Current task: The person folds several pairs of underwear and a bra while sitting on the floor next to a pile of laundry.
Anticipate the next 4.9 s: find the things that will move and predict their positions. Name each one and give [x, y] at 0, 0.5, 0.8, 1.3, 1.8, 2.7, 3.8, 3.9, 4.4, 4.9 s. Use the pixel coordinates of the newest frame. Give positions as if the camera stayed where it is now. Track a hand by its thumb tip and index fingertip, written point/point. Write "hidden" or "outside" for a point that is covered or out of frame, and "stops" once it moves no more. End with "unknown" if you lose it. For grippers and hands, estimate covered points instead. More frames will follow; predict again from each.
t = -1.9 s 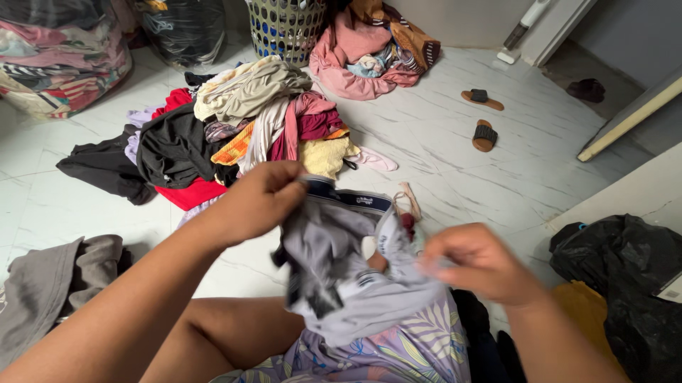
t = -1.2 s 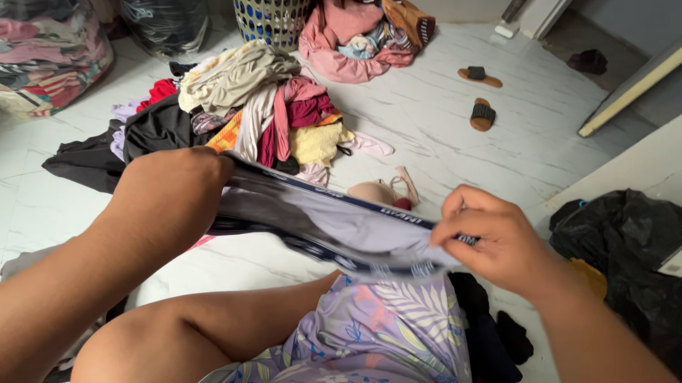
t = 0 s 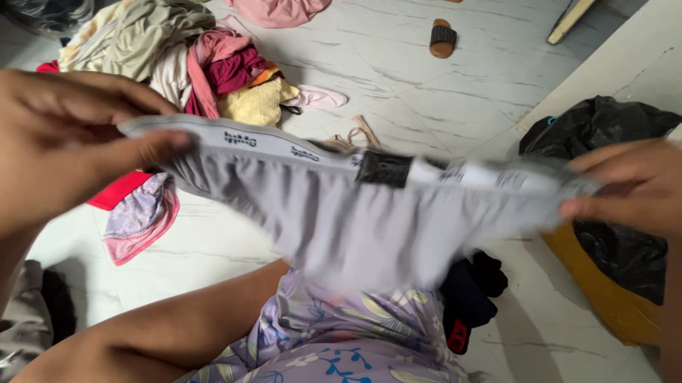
gray briefs with navy logo waistband: [362, 207] [363, 285] [365, 273] [373, 256] [394, 276] [357, 274] [377, 272] [383, 278] [383, 253] [385, 250]
left hand: [173, 150]/[173, 142] [237, 323]/[247, 314] [269, 284]/[281, 257] [354, 280]/[363, 267] [374, 234]/[363, 231] [313, 253]/[324, 220] [356, 321]/[369, 309] [366, 318]/[376, 308] [371, 294]/[379, 284] [380, 263]/[377, 258]
right hand: [577, 213]/[566, 200] [499, 319]/[497, 314] [466, 290]/[467, 279] [438, 287]/[423, 268] [478, 259]/[474, 244] [373, 271]/[357, 247] [392, 249]/[389, 246] [392, 250]/[389, 249] [402, 284]/[397, 276] [394, 276]/[397, 265]

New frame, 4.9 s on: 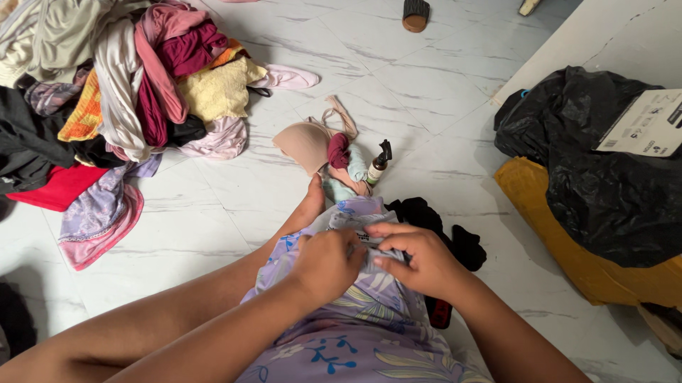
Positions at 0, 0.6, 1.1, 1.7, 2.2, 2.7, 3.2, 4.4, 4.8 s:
gray briefs with navy logo waistband: [368, 240] [376, 244] [364, 219] [341, 186] [328, 191] [361, 221] [352, 223] [355, 229] [363, 230]
left hand: [363, 254]/[360, 248] [362, 245]/[359, 244] [368, 252]/[375, 213] [348, 194]/[346, 186] [339, 194]/[344, 185] [350, 207]/[336, 191] [316, 210]/[325, 173] [329, 206]/[335, 219] [345, 200]/[348, 205]
right hand: [378, 267]/[381, 254] [375, 267]/[377, 238] [380, 222]/[376, 222] [377, 215]/[392, 187] [355, 198]/[357, 171] [387, 209]/[394, 181] [388, 201]/[402, 188] [369, 228]/[357, 194] [379, 234]/[345, 199]

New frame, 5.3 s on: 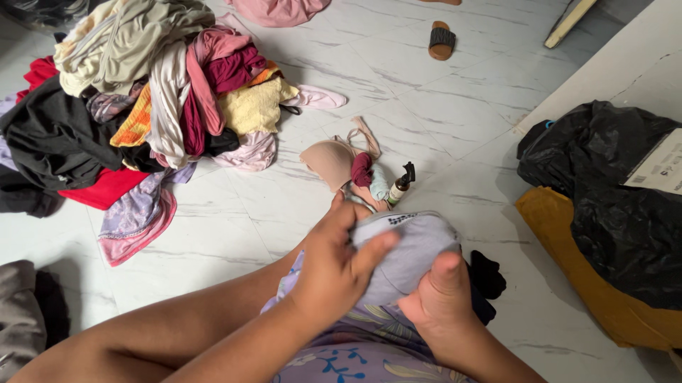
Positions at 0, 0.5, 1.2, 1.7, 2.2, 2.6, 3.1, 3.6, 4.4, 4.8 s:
gray briefs with navy logo waistband: [403, 253] [399, 261] [386, 244] [399, 243] [410, 251] [395, 240] [394, 251] [419, 260] [469, 256] [426, 248]
left hand: [393, 230]/[377, 225] [366, 244]/[369, 216] [356, 209]/[354, 227] [351, 189]/[354, 209] [378, 220]/[381, 222] [371, 213]/[373, 209] [362, 204]/[356, 209] [389, 242]/[402, 251] [339, 237]/[339, 241] [221, 200]/[213, 194]
right hand: [463, 265]/[397, 213] [417, 299]/[422, 236] [446, 225]/[405, 212] [427, 264]/[379, 210] [465, 224]/[426, 206] [430, 227]/[392, 217] [409, 261]/[375, 217] [448, 245]/[438, 216] [463, 233]/[476, 219] [423, 255]/[434, 234]

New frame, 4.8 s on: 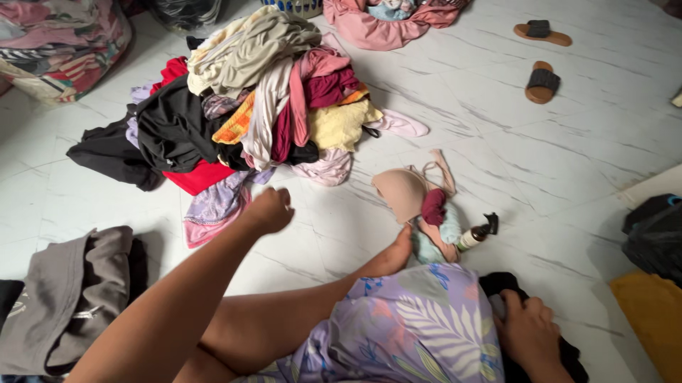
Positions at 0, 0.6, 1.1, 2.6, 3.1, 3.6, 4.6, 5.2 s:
gray briefs with navy logo waistband: [498, 309] [514, 334] stops
white briefs: [266, 112] [270, 106] outside outside [451, 283] [433, 331] [444, 315] [466, 346]
left hand: [293, 210]/[286, 202] [246, 110]/[247, 113] [419, 217]/[455, 213] [204, 223]/[222, 225] [259, 214]/[254, 196] [314, 334]/[315, 324] [385, 296]/[389, 293] [408, 289]/[409, 275]
right hand: [493, 316]/[511, 295] [524, 297]/[531, 294] [403, 216]/[406, 202] outside outside outside [511, 363]/[506, 331] [589, 342]/[584, 328]

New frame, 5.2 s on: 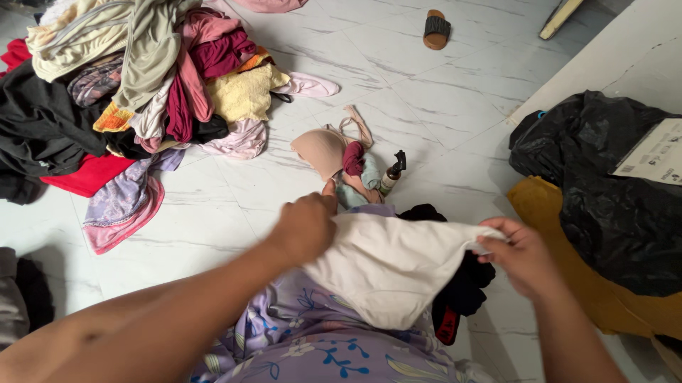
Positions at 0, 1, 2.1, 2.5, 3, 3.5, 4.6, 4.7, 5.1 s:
white briefs: [389, 264] [343, 257] [390, 250] [383, 236] [380, 226] [382, 231] [340, 172] [338, 184] [357, 210]
left hand: [333, 229]/[333, 219] [284, 232]/[281, 227] [378, 261]/[381, 242] [370, 272]/[373, 265] [371, 267]/[378, 254] [372, 232]/[372, 227] [355, 175]/[360, 176] [355, 185]/[361, 185] [364, 203]/[352, 180]
right hand: [482, 239]/[478, 229] [354, 275]/[361, 230] [402, 242]/[395, 241] [396, 265]/[395, 254] [395, 247]/[392, 239] [388, 240]/[390, 234] [367, 210]/[377, 187] [374, 200]/[374, 184] [410, 183]/[397, 178]

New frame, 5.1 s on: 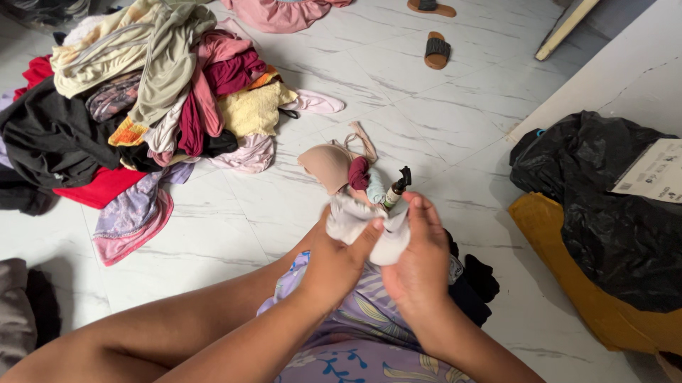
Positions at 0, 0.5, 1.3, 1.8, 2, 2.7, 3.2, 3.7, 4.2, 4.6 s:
white briefs: [368, 229] [383, 249] [388, 273] [358, 251] [356, 251] [361, 253] [374, 248] [368, 255] [352, 270] [351, 265]
left hand: [376, 222]/[363, 199] [360, 248]/[361, 241] [373, 262]/[380, 278] [344, 241]/[337, 246] [341, 262]/[331, 249] [335, 262]/[326, 246] [333, 274]/[325, 255] [340, 267]/[341, 271] [329, 273]/[346, 276] [338, 254]/[337, 228]
right hand: [420, 202]/[407, 197] [430, 206]/[421, 205] [419, 208]/[406, 219] [386, 234]/[364, 221] [389, 236]/[369, 223] [382, 236]/[382, 222] [412, 225]/[404, 217] [408, 228]/[385, 221] [393, 237]/[357, 228] [380, 243]/[344, 234]

